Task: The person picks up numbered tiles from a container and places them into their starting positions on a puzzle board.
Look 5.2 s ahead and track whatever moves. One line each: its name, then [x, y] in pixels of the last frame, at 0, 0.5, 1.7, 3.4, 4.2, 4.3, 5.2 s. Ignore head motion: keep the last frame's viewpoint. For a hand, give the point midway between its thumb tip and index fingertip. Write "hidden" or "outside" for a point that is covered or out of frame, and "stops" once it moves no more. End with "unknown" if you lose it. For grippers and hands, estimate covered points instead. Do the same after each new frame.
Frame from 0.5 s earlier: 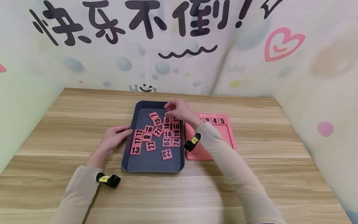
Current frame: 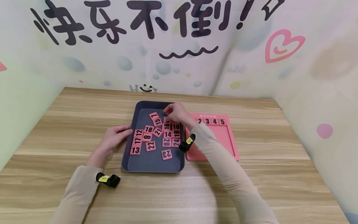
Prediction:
pink number 6 tile: [167, 121] [168, 120] [167, 115] [194, 128] stops
right hand: [164, 116] [166, 119] [165, 115] [196, 129] [189, 122] [184, 118] [152, 113]

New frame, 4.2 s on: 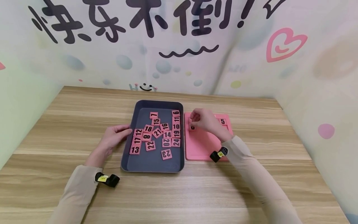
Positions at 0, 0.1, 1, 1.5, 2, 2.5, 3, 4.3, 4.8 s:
pink number 7 tile: [154, 115] [154, 115] [153, 116] [153, 115] [154, 116] [159, 112] [189, 113] [203, 130] [201, 127]
right hand: [189, 122] [184, 118] [151, 113] [150, 115] [153, 117] [159, 113] [186, 114] [203, 132] [202, 131]

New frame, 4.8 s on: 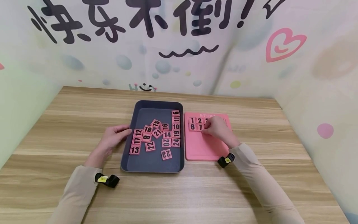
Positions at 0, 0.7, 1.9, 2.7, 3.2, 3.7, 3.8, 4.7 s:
pink number 8 tile: [146, 137] [146, 137] [146, 138] [146, 139] [150, 132] [172, 125] [179, 125] [210, 140]
right hand: [202, 131] [185, 117] [145, 137] [145, 140] [150, 133] [173, 126] [179, 126] [210, 140]

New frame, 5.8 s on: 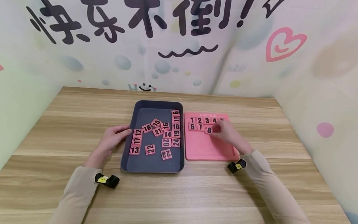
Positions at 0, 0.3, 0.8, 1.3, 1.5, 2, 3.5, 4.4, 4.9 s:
pink number 9 tile: [175, 113] [175, 113] [175, 113] [175, 113] [175, 113] hidden [164, 116] [163, 116] [166, 112]
right hand: [211, 133] [210, 129] [209, 129] [182, 112] [173, 110] [167, 111] [162, 115] [162, 117] [166, 114]

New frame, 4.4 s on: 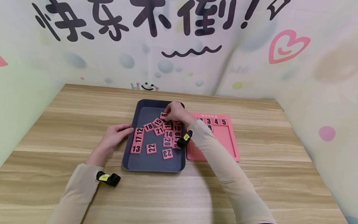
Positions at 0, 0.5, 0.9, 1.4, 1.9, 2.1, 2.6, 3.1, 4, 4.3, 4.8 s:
pink number 9 tile: [164, 116] [168, 111] [184, 114] [207, 125] [216, 136] [218, 137] [218, 136] [218, 131] [218, 128] stops
right hand: [164, 116] [168, 113] [185, 115] [208, 127] [217, 138] [218, 139] [218, 139] [220, 133] [214, 123] [190, 120] [173, 124]

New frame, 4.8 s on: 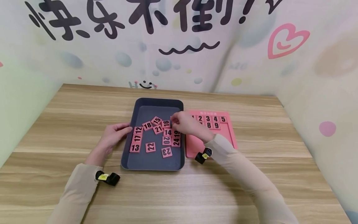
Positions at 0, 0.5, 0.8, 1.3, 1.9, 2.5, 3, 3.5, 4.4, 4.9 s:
pink number 10 tile: [175, 126] [175, 125] [174, 125] [174, 124] [173, 124] [179, 119] [202, 118] [224, 124] stops
right hand: [171, 123] [167, 120] [168, 120] [172, 124] [171, 122] [176, 120] [201, 120] [222, 124] [225, 127] [223, 125]

